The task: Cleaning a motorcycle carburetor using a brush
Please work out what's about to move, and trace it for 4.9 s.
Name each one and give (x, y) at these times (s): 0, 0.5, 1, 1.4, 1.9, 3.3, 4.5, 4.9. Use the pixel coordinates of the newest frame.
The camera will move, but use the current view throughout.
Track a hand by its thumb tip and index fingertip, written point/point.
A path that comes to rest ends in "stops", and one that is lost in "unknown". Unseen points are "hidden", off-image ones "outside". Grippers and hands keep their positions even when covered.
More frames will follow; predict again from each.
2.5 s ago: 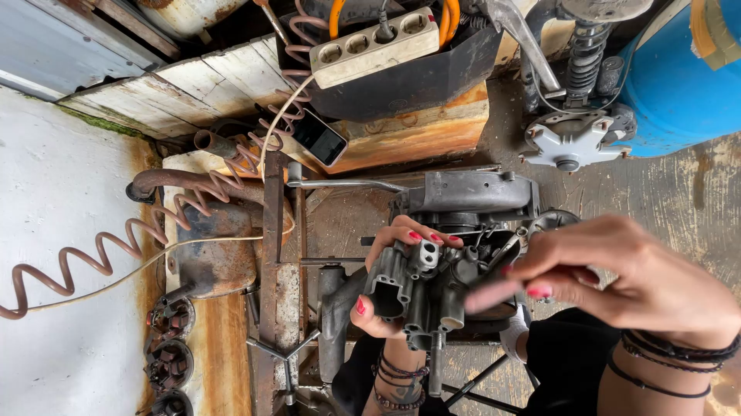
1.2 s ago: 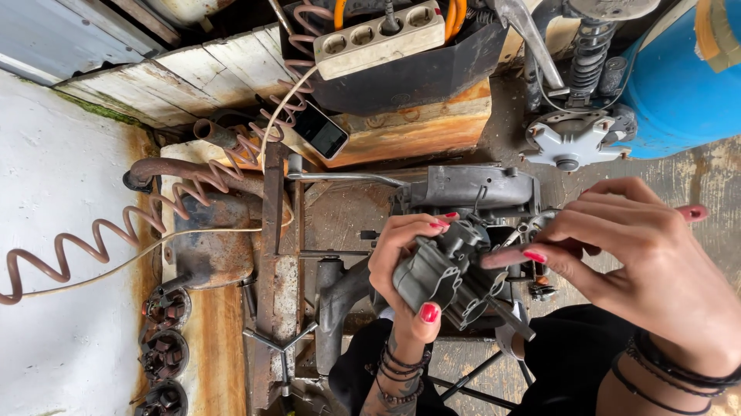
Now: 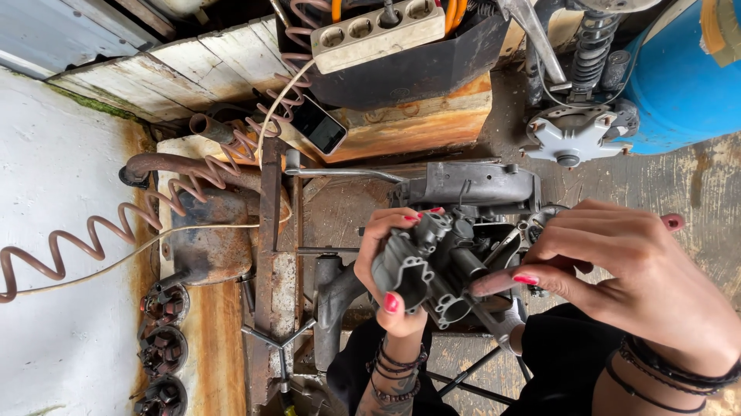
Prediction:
gray metal carburetor: (430, 263) (392, 243) (412, 219) (439, 215) (460, 215) (441, 222) (445, 229) (440, 231)
pink-handled toothbrush: (562, 261) (560, 224) (489, 209) (504, 215) (554, 187) (508, 252) (525, 247) (526, 243)
left hand: (392, 294)/(415, 229) (335, 233)/(389, 199) (336, 231)/(403, 186) (389, 246)/(406, 178) (414, 246)/(401, 165) (389, 231)/(436, 197) (397, 223)/(446, 201) (394, 221)/(457, 195)
right hand: (524, 276)/(539, 269) (496, 244)/(509, 202) (439, 240)/(449, 179) (436, 280)/(453, 169) (486, 238)/(477, 166) (468, 278)/(495, 262) (468, 289)/(488, 257) (468, 283)/(494, 253)

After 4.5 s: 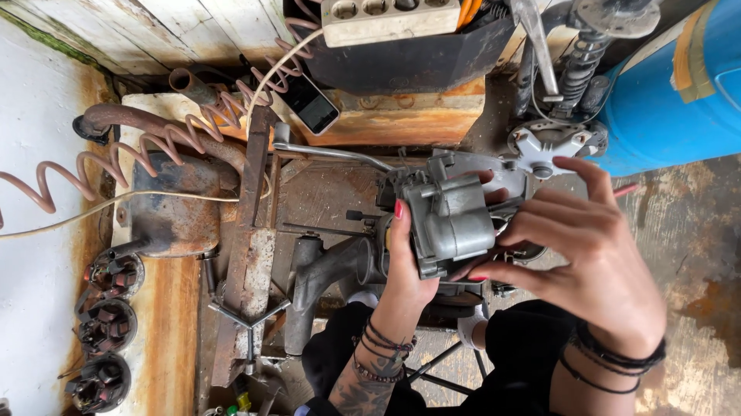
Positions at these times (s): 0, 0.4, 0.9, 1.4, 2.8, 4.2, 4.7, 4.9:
pink-handled toothbrush: (535, 237) (535, 232) (561, 220) (564, 225) (550, 227) (567, 231) (530, 237) (555, 220)
left hand: (401, 206)/(449, 190) (400, 203)/(463, 185) (389, 196)/(460, 178) (391, 199)/(451, 184) (392, 192)/(455, 178) (386, 188)/(469, 172) (390, 189)/(473, 175) (391, 190)/(478, 177)
right hand: (474, 274)/(497, 244) (474, 268)/(501, 241) (499, 240)/(532, 224) (500, 250)/(536, 233) (498, 255)/(523, 228) (506, 258)/(544, 240) (471, 265)/(506, 248) (496, 235)/(534, 228)

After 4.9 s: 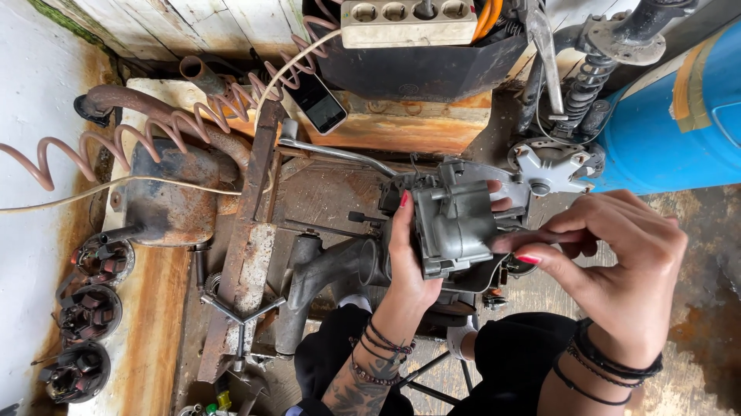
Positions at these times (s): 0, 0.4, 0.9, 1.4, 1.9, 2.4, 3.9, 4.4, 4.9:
gray metal carburetor: (453, 222) (456, 222) (451, 223) (457, 223) (451, 218) (460, 219) (456, 232) (475, 246) (475, 248)
pink-handled toothbrush: (573, 235) (565, 252) (571, 246) (563, 252) (553, 243) (572, 241) (549, 240) (605, 226) (612, 223)
left hand: (406, 193)/(492, 187) (408, 195)/(472, 183) (404, 196)/(484, 183) (409, 197)/(475, 187) (403, 198)/(457, 176) (405, 200)/(477, 177) (424, 241)/(445, 195) (443, 253)/(460, 208) (433, 244)/(459, 214)
right hand: (513, 245)/(550, 241) (505, 272)/(534, 264) (513, 260)/(543, 251) (503, 272)/(536, 264) (492, 263)/(524, 247) (501, 265)/(550, 254) (498, 256)/(525, 247) (550, 234)/(565, 230) (558, 231)/(580, 229)

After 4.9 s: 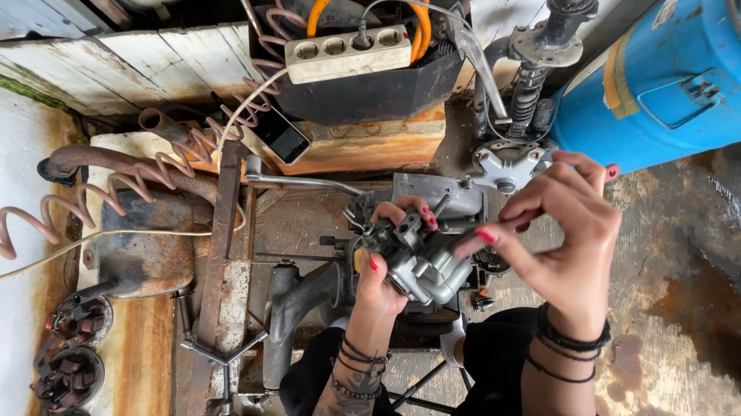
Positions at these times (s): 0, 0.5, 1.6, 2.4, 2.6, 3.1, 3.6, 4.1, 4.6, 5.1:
gray metal carburetor: (417, 257) (411, 254) (415, 256) (421, 258) (419, 259) (410, 257) (388, 250) (398, 247) (406, 255) (407, 267)
pink-handled toothbrush: (527, 217) (495, 246) (523, 220) (514, 231) (524, 221) (523, 223) (495, 230) (484, 247) (502, 238) (522, 231)
left hand: (375, 259)/(402, 227) (371, 246)/(399, 230) (370, 244)/(401, 230) (382, 249)/(409, 233) (375, 248)/(407, 233) (361, 243)/(396, 227) (329, 230)/(369, 206) (346, 235)/(388, 217) (359, 243)/(398, 226) (358, 243)/(420, 218)
right hand: (480, 231)/(504, 226) (447, 272)/(480, 260) (477, 235)/(497, 226) (465, 247)/(489, 239) (477, 234)/(502, 228) (468, 238)/(504, 238) (438, 245)/(471, 238) (429, 300)/(465, 257) (446, 281)/(480, 249) (462, 268)/(510, 246)

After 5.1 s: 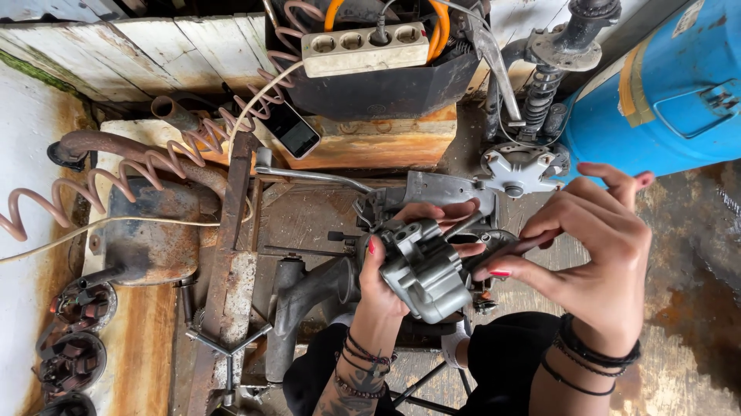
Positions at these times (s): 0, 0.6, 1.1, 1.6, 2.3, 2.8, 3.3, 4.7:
gray metal carburetor: (424, 268) (428, 257) (427, 260) (426, 257) (422, 257) (401, 240) (395, 232) (431, 251)
pink-handled toothbrush: (544, 237) (519, 255) (547, 239) (519, 260) (543, 238) (469, 254) (477, 235) (487, 227)
left hand: (375, 242)/(438, 219) (386, 236)/(435, 224) (375, 239)/(420, 229) (378, 240)/(423, 231) (373, 235)/(419, 226) (347, 215)/(399, 208) (341, 204)/(389, 192) (400, 226)/(416, 206)
right hand: (481, 271)/(530, 251) (457, 292)/(493, 263) (479, 268)/(526, 251) (452, 299)/(489, 272) (481, 269)/(521, 250) (396, 310)/(438, 283) (420, 266)/(457, 239) (450, 252)/(455, 228)

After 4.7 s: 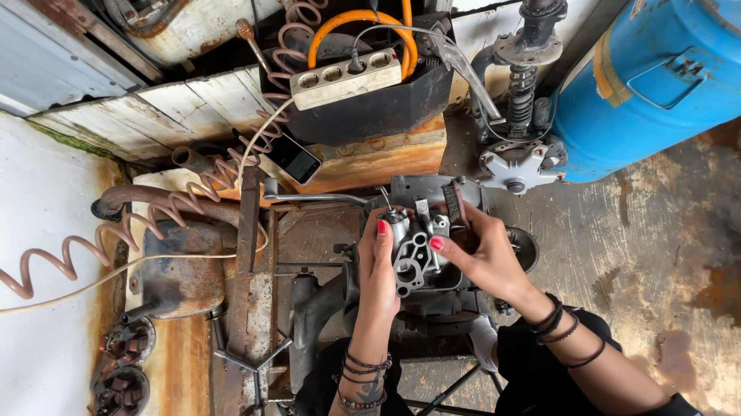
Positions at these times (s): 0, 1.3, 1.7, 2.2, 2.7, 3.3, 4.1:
gray metal carburetor: (415, 245) (401, 265) (413, 273) stops
pink-handled toothbrush: (460, 216) (461, 273) (503, 239) (488, 285) (494, 267) (489, 286) (491, 272)
left hand: (382, 226)/(398, 207) (436, 290)/(384, 223) (447, 303)/(392, 229) (431, 276)/(389, 226) (438, 283)/(391, 228) (441, 300)/(389, 230) (440, 287)/(390, 228)
right hand: (429, 243)/(433, 222) (428, 290)/(430, 268) (443, 277)/(443, 253) (428, 315)/(436, 295) (436, 292)/(438, 272) (427, 312)/(436, 290) (438, 292)/(440, 270)

